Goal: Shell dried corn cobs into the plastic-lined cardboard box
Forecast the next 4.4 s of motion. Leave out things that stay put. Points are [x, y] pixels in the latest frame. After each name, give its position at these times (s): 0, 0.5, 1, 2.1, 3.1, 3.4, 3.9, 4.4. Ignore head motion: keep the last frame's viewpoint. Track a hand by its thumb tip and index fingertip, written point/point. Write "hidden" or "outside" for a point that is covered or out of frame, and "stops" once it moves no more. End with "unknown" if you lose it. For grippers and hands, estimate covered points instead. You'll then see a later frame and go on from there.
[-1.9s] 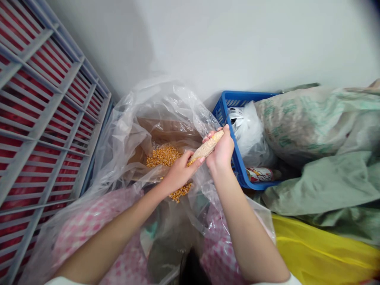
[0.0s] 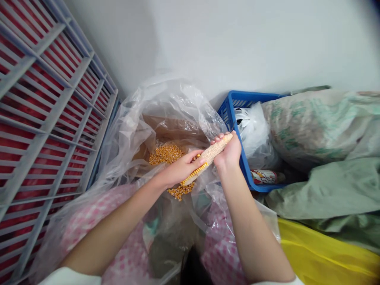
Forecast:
long, mostly shelled corn cob: [206, 159] [208, 155] [208, 154] [212, 154] [214, 154] [213, 154] [211, 153] [215, 153]
left hand: [207, 160]/[209, 154] [209, 160]/[211, 153] [209, 167]/[210, 153] [208, 161]/[210, 154] [204, 157]/[205, 164] [203, 155]/[201, 166] [199, 152]/[200, 157] [200, 148]/[194, 166]
right hand: [233, 131]/[229, 136] [233, 130]/[229, 134] [231, 132]/[227, 137] [235, 130]/[231, 135] [239, 130]/[235, 134] [238, 131]/[235, 135] [241, 129]/[238, 133] [245, 130]/[244, 134]

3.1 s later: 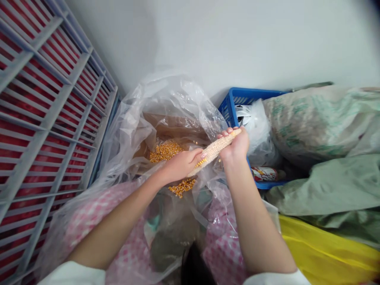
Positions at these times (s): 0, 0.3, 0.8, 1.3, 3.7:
long, mostly shelled corn cob: [214, 150] [213, 151] [212, 150] [216, 150] [224, 142]
left hand: [205, 154]/[205, 161] [204, 152]/[202, 163] [200, 148]/[201, 154] [200, 145]/[195, 163] [189, 133]/[200, 147]
right hand: [240, 126]/[236, 131] [239, 128]/[236, 132] [242, 126]/[239, 130] [246, 127]/[244, 131] [254, 123]/[257, 132]

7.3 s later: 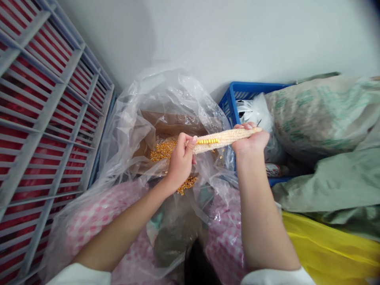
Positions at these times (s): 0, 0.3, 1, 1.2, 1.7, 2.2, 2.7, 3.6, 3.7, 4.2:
long, mostly shelled corn cob: [224, 139] [223, 138] [221, 139] [219, 142] [218, 143] [221, 140] [219, 144] [225, 145] [222, 157] [223, 155]
green-handled metal pick: hidden [258, 124] [254, 124] [253, 124] hidden hidden hidden [262, 117] [253, 110] [260, 103]
left hand: [194, 138]/[193, 147] [191, 133]/[194, 142] [209, 144]/[197, 148] [194, 134]/[194, 149] [197, 136]/[193, 152] [211, 149]/[201, 154] [187, 130]/[190, 128] [192, 143]/[192, 144] [194, 144]/[187, 161] [194, 149]/[198, 140]

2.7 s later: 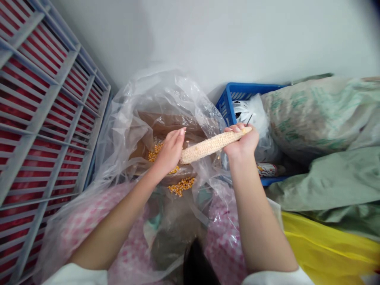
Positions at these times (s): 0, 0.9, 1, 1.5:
long, mostly shelled corn cob: [215, 144] [221, 145] [217, 158] [218, 155]
green-handled metal pick: hidden [256, 117] [247, 110] [253, 104]
left hand: [183, 131]/[186, 129] [186, 144]/[188, 144] [188, 145]/[182, 162] [189, 150]/[193, 140]
right hand: [246, 124]/[247, 128] [254, 116]/[254, 123] [250, 110]/[252, 119] [259, 102]/[251, 119]

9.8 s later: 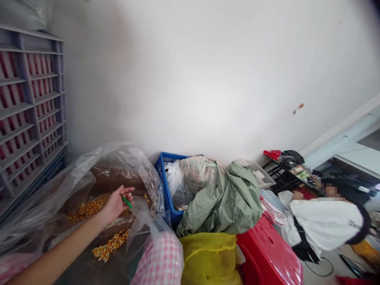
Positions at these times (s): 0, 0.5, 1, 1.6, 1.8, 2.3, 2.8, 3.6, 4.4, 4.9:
full yellow corn cob: hidden [149, 202] [140, 198] [145, 199] [143, 199] [142, 190] [145, 188] [139, 189] [122, 188] [121, 191]
green-handled metal pick: [126, 200] [110, 197] [108, 192] [118, 193] [121, 193] [128, 194] [124, 194] [110, 182] hidden hidden
left hand: [126, 189]/[132, 190] [116, 175]/[120, 179] [115, 175]/[119, 178] [141, 192]/[144, 197] [143, 193]/[145, 197] [134, 190]/[139, 192] [130, 192]/[129, 202] [118, 174]/[122, 175] unknown

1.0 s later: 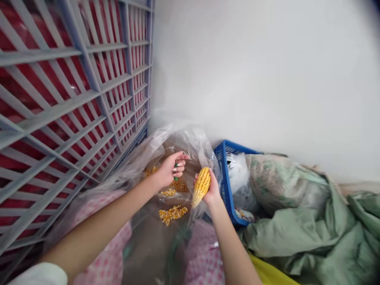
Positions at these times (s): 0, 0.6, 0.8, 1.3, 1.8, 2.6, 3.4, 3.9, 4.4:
full yellow corn cob: [202, 186] [208, 191] [206, 191] [206, 180] [209, 177] [203, 177] [188, 170] [186, 173] [185, 173]
green-handled metal pick: [176, 171] [184, 175] [186, 176] [192, 179] [190, 179] [177, 160] hidden hidden hidden
left hand: [183, 154]/[187, 159] [207, 182]/[208, 188] [208, 184]/[208, 188] [200, 177]/[203, 181] [197, 180]/[194, 189] [185, 154]/[189, 156] unknown
right hand: [208, 170]/[201, 174] [218, 171]/[206, 172] [217, 171]/[206, 171] [222, 165]/[208, 164] [224, 165]/[211, 163] [217, 159]/[203, 162] [189, 170]/[192, 157] [188, 170]/[189, 161] [187, 169]/[188, 162]

